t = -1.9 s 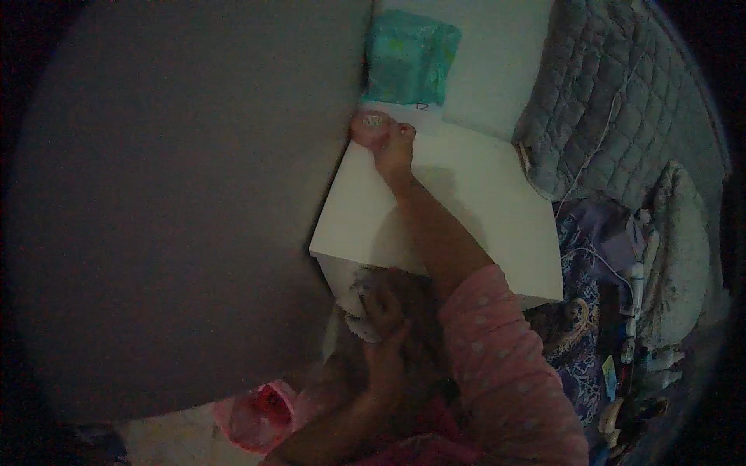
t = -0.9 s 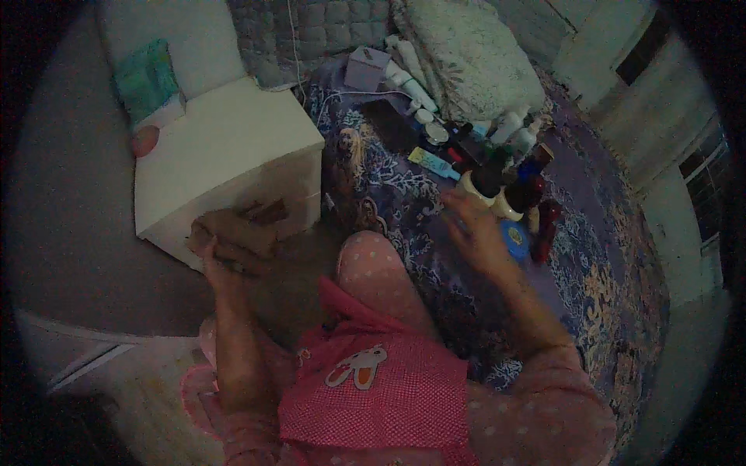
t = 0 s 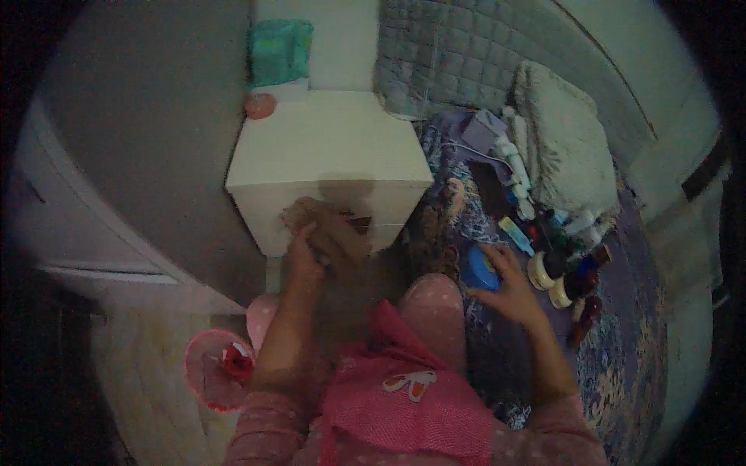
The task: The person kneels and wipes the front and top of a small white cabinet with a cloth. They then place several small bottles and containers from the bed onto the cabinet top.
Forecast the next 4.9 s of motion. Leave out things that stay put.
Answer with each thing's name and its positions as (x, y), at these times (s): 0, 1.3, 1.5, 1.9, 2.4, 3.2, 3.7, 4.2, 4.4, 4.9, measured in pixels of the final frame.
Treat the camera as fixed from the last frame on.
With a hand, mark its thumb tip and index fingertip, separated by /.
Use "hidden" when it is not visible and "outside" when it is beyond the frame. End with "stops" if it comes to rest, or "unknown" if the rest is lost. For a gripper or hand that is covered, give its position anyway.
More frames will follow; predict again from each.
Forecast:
brown cloth: (330, 233) (320, 219) (328, 227) (322, 229) (318, 234) (313, 233) (325, 226) (332, 230) (332, 232) (326, 226)
round blue jar: (481, 267) (258, 91) stops
lavender box: (484, 132) (484, 132) (484, 132) (484, 132) (484, 132) (484, 132) (481, 129) (478, 131) (437, 105) (260, 122)
left hand: (311, 224)/(316, 222) (311, 207)/(318, 209) (310, 219)/(314, 215) (304, 221)/(309, 216) (297, 220)/(304, 215) (293, 224)/(295, 221) (307, 219)/(308, 217) (319, 226)/(317, 226) (330, 226)/(325, 222) (323, 222)/(312, 213)
right hand: (472, 294)/(484, 247) (297, 125)/(299, 104) (357, 179)/(353, 164) (441, 270)/(437, 255) (540, 266)/(559, 252) (539, 240)/(554, 224) (481, 144)/(497, 114) (481, 142)/(487, 117) (441, 120)/(446, 89) (260, 134)/(265, 102)

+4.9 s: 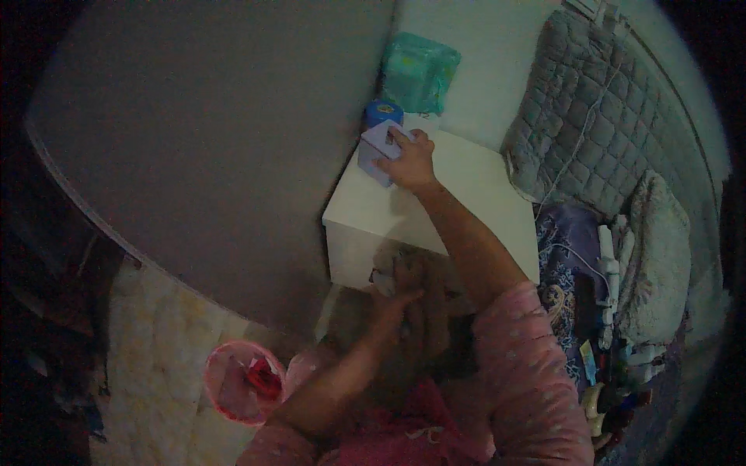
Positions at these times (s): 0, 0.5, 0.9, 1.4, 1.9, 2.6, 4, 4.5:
brown cloth: (420, 297) (432, 298) (425, 300) (421, 294) (413, 308) (395, 308) (454, 296) (436, 286)
white pump bottle: (645, 374) (645, 374) (645, 374) (645, 374) (645, 374) (632, 362) (505, 114) (393, 78)
left hand: (419, 294)/(408, 274) (428, 294)/(423, 291) (407, 284)/(421, 280) (408, 280)/(412, 274) (402, 291)/(408, 280) (382, 293)/(387, 277) (453, 296)/(452, 284) (420, 284)/(425, 280)
right hand: (377, 165)/(392, 130) (377, 156)/(386, 114) (383, 159)/(402, 116) (519, 325)/(524, 298) (646, 401)/(648, 395) (647, 353)/(654, 350) (531, 83)/(541, 66) (393, 50)/(408, 36)

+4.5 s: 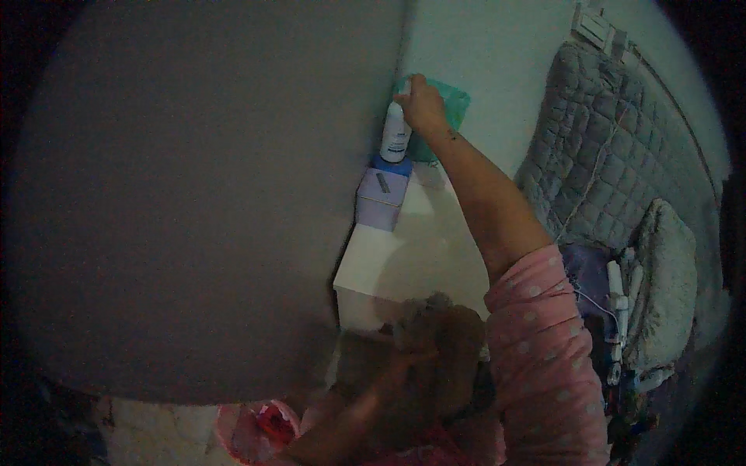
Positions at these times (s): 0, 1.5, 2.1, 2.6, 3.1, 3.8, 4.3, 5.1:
brown cloth: (445, 344) (426, 348) (433, 366) (424, 342) (429, 343) (431, 348) (415, 344) (419, 346)
cream jar with black lid: hidden (604, 434) (610, 405) (379, 240) (378, 235) (369, 239) stops
left hand: (429, 343)/(433, 337) (403, 340)/(414, 327) (427, 358)/(431, 348) (431, 339)/(432, 325) (426, 343)/(428, 342) (407, 338)/(414, 325) (393, 334)/(403, 325) (396, 336)/(407, 325)
right hand: (396, 98)/(411, 82) (599, 442)/(619, 428) (600, 408)/(641, 381) (373, 253)/(391, 206) (385, 248)/(398, 212) (610, 459)/(622, 451) (599, 443)/(619, 433) (598, 446)/(616, 431)

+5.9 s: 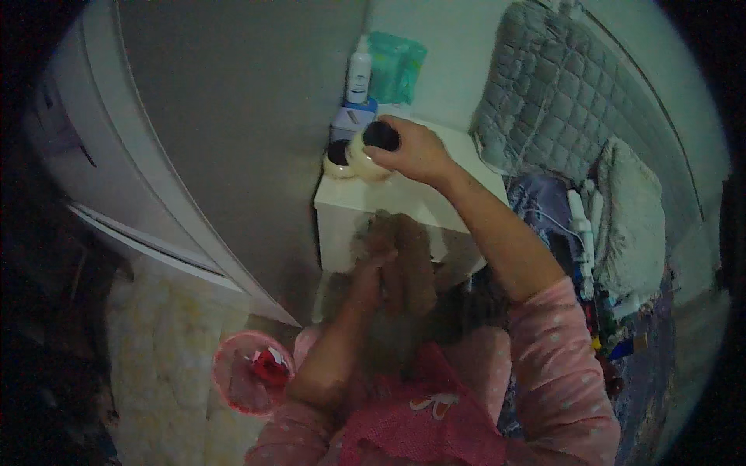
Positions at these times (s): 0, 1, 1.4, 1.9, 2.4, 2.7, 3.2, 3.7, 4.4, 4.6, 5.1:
brown cloth: (399, 262) (384, 257) (403, 263) (396, 265) (394, 263) (406, 268) (411, 252) (404, 253) (398, 252) (407, 258) (400, 269)
white pump bottle: (629, 307) (629, 307) (629, 307) (621, 305) (643, 286) (604, 168) (383, 75) (356, 84) (356, 77) stops
cream jar with black lid: (373, 151) (347, 139) stops
left hand: (389, 253)/(390, 249) (371, 247)/(377, 239) (380, 249)/(390, 242) (376, 255)/(384, 244) (376, 259)/(382, 252) (387, 259)/(392, 256) (401, 249)/(405, 248) (392, 243)/(397, 241) (388, 256)/(392, 246) (382, 249)/(396, 245) (381, 256)/(389, 249)
right hand: (373, 155)/(386, 124) (486, 277)/(483, 245) (617, 335)/(619, 326) (632, 289)/(641, 294) (657, 266)/(665, 261) (636, 160)/(636, 144) (380, 49)/(395, 40) (351, 59)/(368, 49) (487, 240)/(484, 223) (550, 307)/(553, 291) (613, 340)/(623, 328)

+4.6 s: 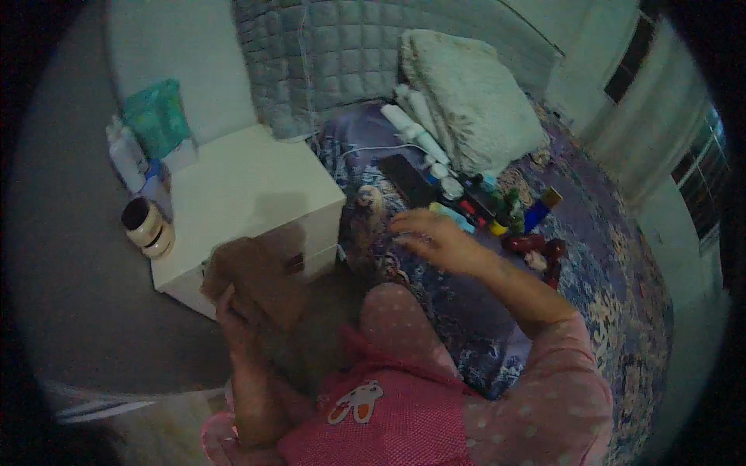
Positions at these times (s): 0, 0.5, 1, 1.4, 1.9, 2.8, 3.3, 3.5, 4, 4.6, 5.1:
brown cloth: (254, 281) (260, 292) (258, 291) (265, 288) (244, 284) (243, 280) (253, 285) (252, 283) (250, 286) (242, 281) (235, 279)
green glass bottle: (513, 207) (514, 210) (535, 164) (267, 118) (124, 165) (118, 175) stops
green glass bottle: (494, 198) (494, 198) (494, 198) hidden hidden hidden hidden (497, 198) (502, 134) (170, 137) (131, 165)
left hand: (228, 290)/(239, 276) (234, 295)/(240, 282) (234, 296)/(240, 283) (249, 291)/(254, 277) (238, 289)/(239, 278) (240, 296)/(240, 287) (226, 288)/(232, 277) (228, 287)/(233, 276) (230, 291)/(232, 277) (227, 284)/(233, 284) (225, 284)/(230, 284)
right hand: (405, 241)/(397, 225) (519, 214)/(522, 197) (527, 161)/(532, 148) (281, 96)/(279, 82) (121, 152)/(129, 140) (149, 156)/(151, 142) (475, 163)/(474, 151) (501, 202)/(494, 189) (509, 110)/(513, 101) (169, 101)/(176, 85) (122, 144)/(129, 125)

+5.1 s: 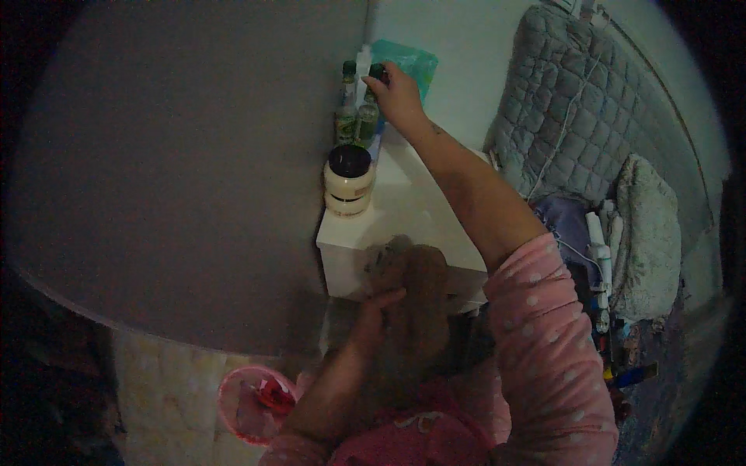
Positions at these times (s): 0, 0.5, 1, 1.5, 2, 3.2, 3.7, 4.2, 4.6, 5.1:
brown cloth: (413, 291) (414, 290) (415, 296) (406, 311) (394, 323) (433, 301) (430, 306) (427, 304) (416, 295) (422, 319)
blue perfume bottle with gold cap: (635, 375) (635, 375) (635, 375) (635, 375) (632, 362) (407, 127) (389, 127) (398, 125) stops
left hand: (401, 290)/(402, 290) (396, 294)/(403, 291) (395, 292)/(404, 283) (376, 311)/(385, 294) (371, 317)/(376, 299) (425, 301)/(425, 290) (428, 311)/(426, 296) (417, 308)/(418, 298) (394, 289)/(403, 277) (402, 312)/(409, 300)
right hand: (364, 81)/(379, 68) (387, 103)/(401, 82) (509, 305)/(505, 277) (636, 366)/(645, 357) (631, 358)/(640, 353) (400, 130)/(406, 117) (387, 126)/(390, 113) (410, 140)/(418, 123) (512, 296)/(511, 273) (628, 378)/(629, 371)

